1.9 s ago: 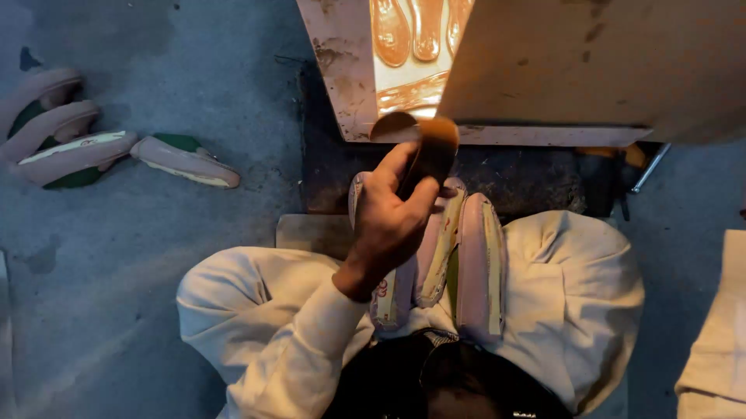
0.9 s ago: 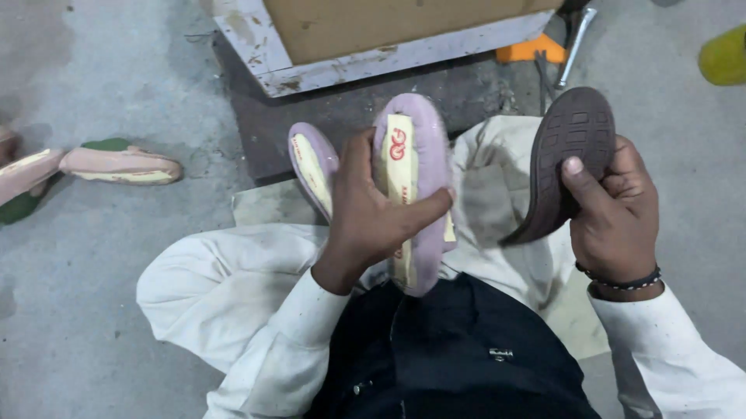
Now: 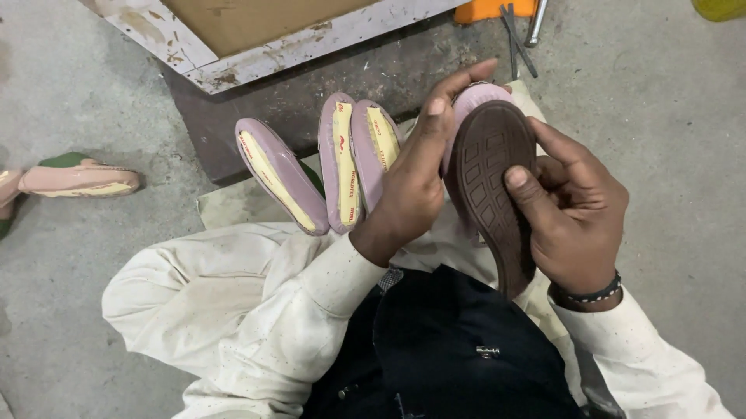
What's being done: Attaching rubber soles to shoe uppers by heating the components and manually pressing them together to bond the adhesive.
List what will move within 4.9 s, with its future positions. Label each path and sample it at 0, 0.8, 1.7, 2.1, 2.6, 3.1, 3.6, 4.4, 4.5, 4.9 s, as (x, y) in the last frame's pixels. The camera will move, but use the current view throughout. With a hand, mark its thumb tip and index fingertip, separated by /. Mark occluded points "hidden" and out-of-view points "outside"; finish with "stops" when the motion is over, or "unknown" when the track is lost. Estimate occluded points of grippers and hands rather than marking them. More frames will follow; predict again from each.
brown rubber sole: (499, 192) (500, 201) (476, 215) (524, 194) (512, 216) (498, 199) (491, 199) (499, 222) (495, 228) (505, 230)
pink shoe upper on green last: (472, 163) (469, 169) (450, 189) (487, 176) (492, 182) (482, 180) (480, 185) (487, 200) (485, 206) (504, 204)
left hand: (438, 101)/(492, 64) (495, 126)/(500, 81) (469, 134)/(471, 116) (445, 250)/(423, 195) (462, 273)/(452, 188) (460, 272)/(451, 191) (459, 269)/(450, 190) (471, 289)/(451, 211) (496, 283)/(452, 218) (514, 204)/(510, 147)
right hand: (512, 172)/(532, 125) (512, 176)/(538, 125) (480, 192)/(491, 138) (584, 175)/(633, 127) (553, 203)/(592, 151) (535, 155)/(561, 126) (525, 149)/(544, 121) (535, 181)/(558, 146) (519, 208)/(541, 169) (518, 206)/(531, 184)

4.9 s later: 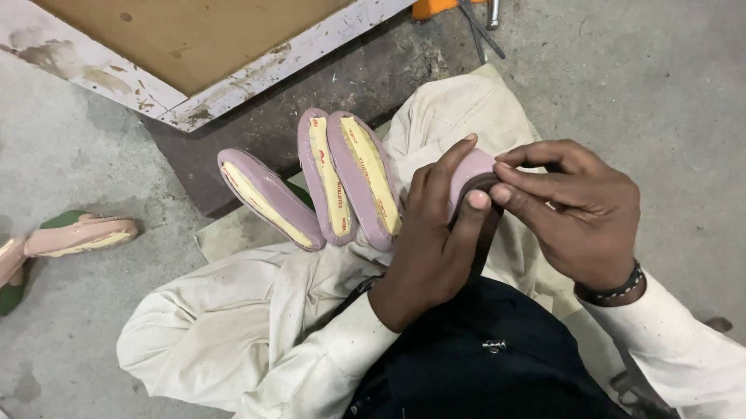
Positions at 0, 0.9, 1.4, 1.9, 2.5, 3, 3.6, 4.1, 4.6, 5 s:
brown rubber sole: (484, 221) (437, 253) (444, 255) (443, 189) (446, 199) (425, 223) (423, 232) (431, 247) (446, 253) (461, 252)
pink shoe upper on green last: (471, 198) (445, 249) (458, 255) (461, 183) (458, 196) (434, 222) (434, 225) (442, 240) (458, 248) (466, 249)
left hand: (482, 195)/(473, 139) (461, 233)/(432, 174) (473, 270)/(458, 210) (473, 204)/(452, 158) (493, 229)/(447, 159) (426, 226)/(401, 131) (432, 231)/(399, 159) (430, 216)/(427, 174) (429, 176)/(446, 175) (421, 153)/(434, 197)
right hand: (494, 195)/(501, 171) (445, 188)/(432, 147) (461, 232)/(446, 166) (460, 281)/(483, 183) (439, 157)/(468, 104) (465, 291)/(471, 234) (438, 253)/(461, 236) (428, 242)/(438, 184) (445, 212)/(457, 184) (489, 128)/(457, 196)

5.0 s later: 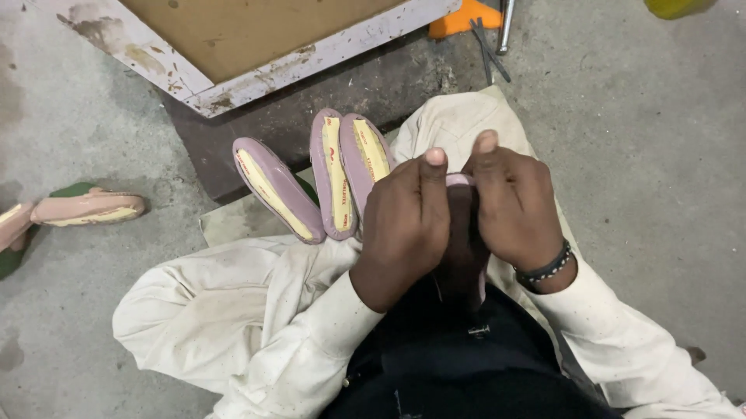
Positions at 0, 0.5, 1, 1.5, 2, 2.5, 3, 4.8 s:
brown rubber sole: (462, 242) (448, 213) (463, 232) (446, 236) (260, 255) (80, 359) outside hidden
pink shoe upper on green last: (466, 240) (455, 213) (456, 227) (442, 232) (257, 254) (70, 360) outside hidden
left hand: (435, 147)/(441, 192) (400, 95)/(389, 162) (466, 191)/(470, 175) (445, 189)/(446, 179) (219, 251)/(205, 241) (47, 417)/(81, 417) (123, 392)/(116, 416) outside
right hand: (497, 132)/(461, 193) (445, 307)/(460, 196) (518, 182)/(490, 147) (457, 173)/(446, 154) (312, 302)/(267, 205) (128, 336)/(43, 350) (155, 369)/(129, 361) unknown

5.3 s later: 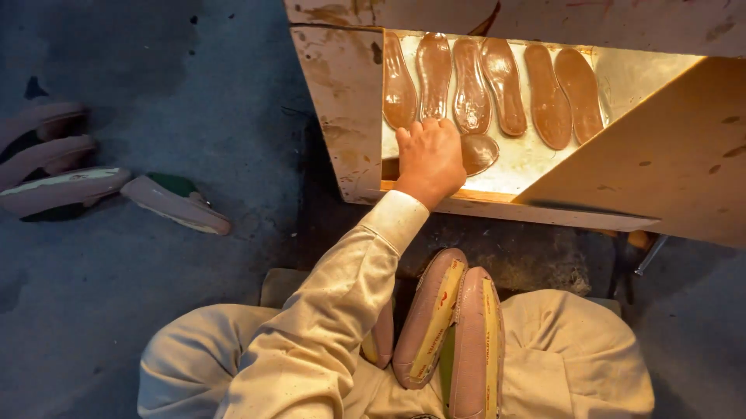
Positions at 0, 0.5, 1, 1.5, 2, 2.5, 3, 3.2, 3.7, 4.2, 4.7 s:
brown rubber sole: (441, 159) (437, 282) (639, 408) outside outside outside outside outside outside outside outside
pink shoe upper on green last: (478, 343) (478, 343) (472, 353) outside outside outside outside outside outside outside outside
brown board lid of heating box: hidden (627, 161) (687, 329) stops
left hand: (451, 153)/(445, 135) (434, 297)/(419, 309) (502, 311)/(461, 276) outside/(644, 361) outside/(665, 388) outside outside outside outside outside outside

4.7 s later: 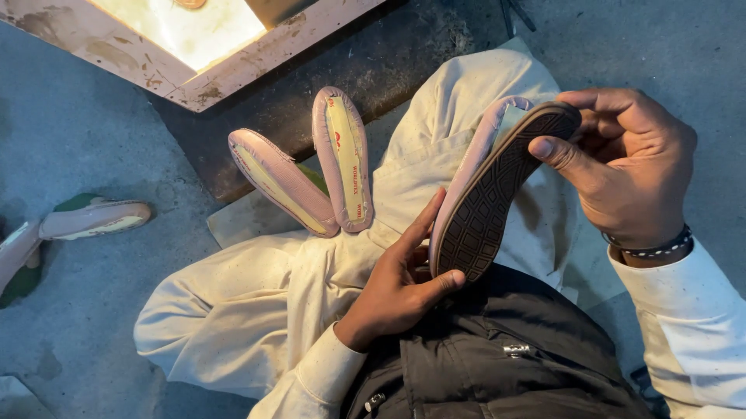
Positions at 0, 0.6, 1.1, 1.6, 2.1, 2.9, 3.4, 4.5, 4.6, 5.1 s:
brown rubber sole: (498, 192) (484, 191) (478, 220) (479, 235) (480, 236) (430, 237) (426, 226) (450, 214) (456, 221) (467, 182)
pink shoe upper on green last: (474, 180) (469, 183) (470, 194) (469, 208) (469, 208) (445, 236) (442, 222) (464, 214) (470, 220) (470, 176)
left hand: (463, 275)/(442, 192) (460, 273)/(440, 193) (506, 248)/(462, 124) (497, 247)/(459, 137) (461, 208)/(456, 139) (447, 204)/(417, 148) (449, 236)/(424, 196) (501, 274)/(452, 187) (496, 285)/(458, 199) (399, 186)/(382, 120)
right hand: (532, 144)/(564, 103) (514, 132)/(527, 98) (493, 211)/(512, 165) (496, 215)/(510, 186) (486, 195)/(506, 182) (427, 177)/(410, 127) (431, 204)/(432, 124) (463, 183)/(501, 137) (479, 146)/(514, 99) (527, 232)/(528, 179)

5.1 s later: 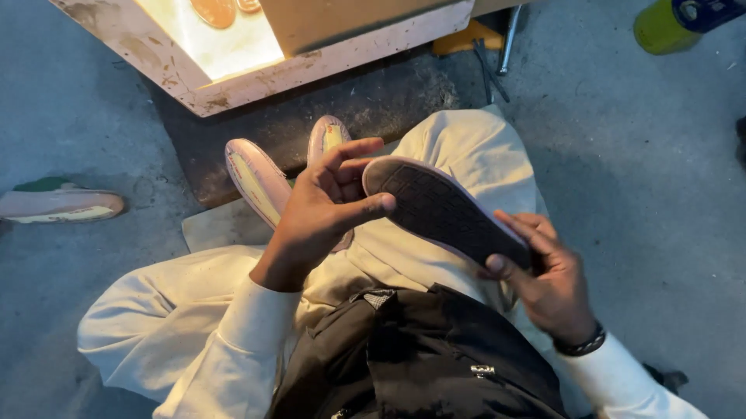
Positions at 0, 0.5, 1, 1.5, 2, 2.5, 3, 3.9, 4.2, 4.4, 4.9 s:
brown rubber sole: (445, 212) (409, 243) (423, 257) (444, 258) (461, 263) (430, 198) (441, 253) (425, 250) (419, 252) (415, 256) (409, 263)
pink shoe upper on green last: (449, 207) (419, 237) (433, 249) (453, 253) (461, 258) (425, 199) (433, 247) (419, 247) (412, 248) (409, 252) (403, 257)
left hand: (390, 204)/(381, 148) (422, 248)/(388, 174) (435, 244)/(412, 193) (405, 186)/(414, 165) (430, 169)/(432, 225) (417, 143)/(401, 153) (442, 230)/(432, 154) (433, 227)/(416, 160) (415, 212)/(407, 163) (421, 223)/(401, 164) (396, 202)/(396, 163)
right hand: (491, 262)/(496, 218) (433, 286)/(451, 263) (425, 253)/(448, 213) (476, 199)/(444, 189) (450, 151)/(478, 210) (422, 305)/(433, 223) (489, 201)/(456, 171) (447, 205)/(435, 171) (439, 209)/(425, 177) (450, 163)/(411, 177) (460, 158)/(399, 185)

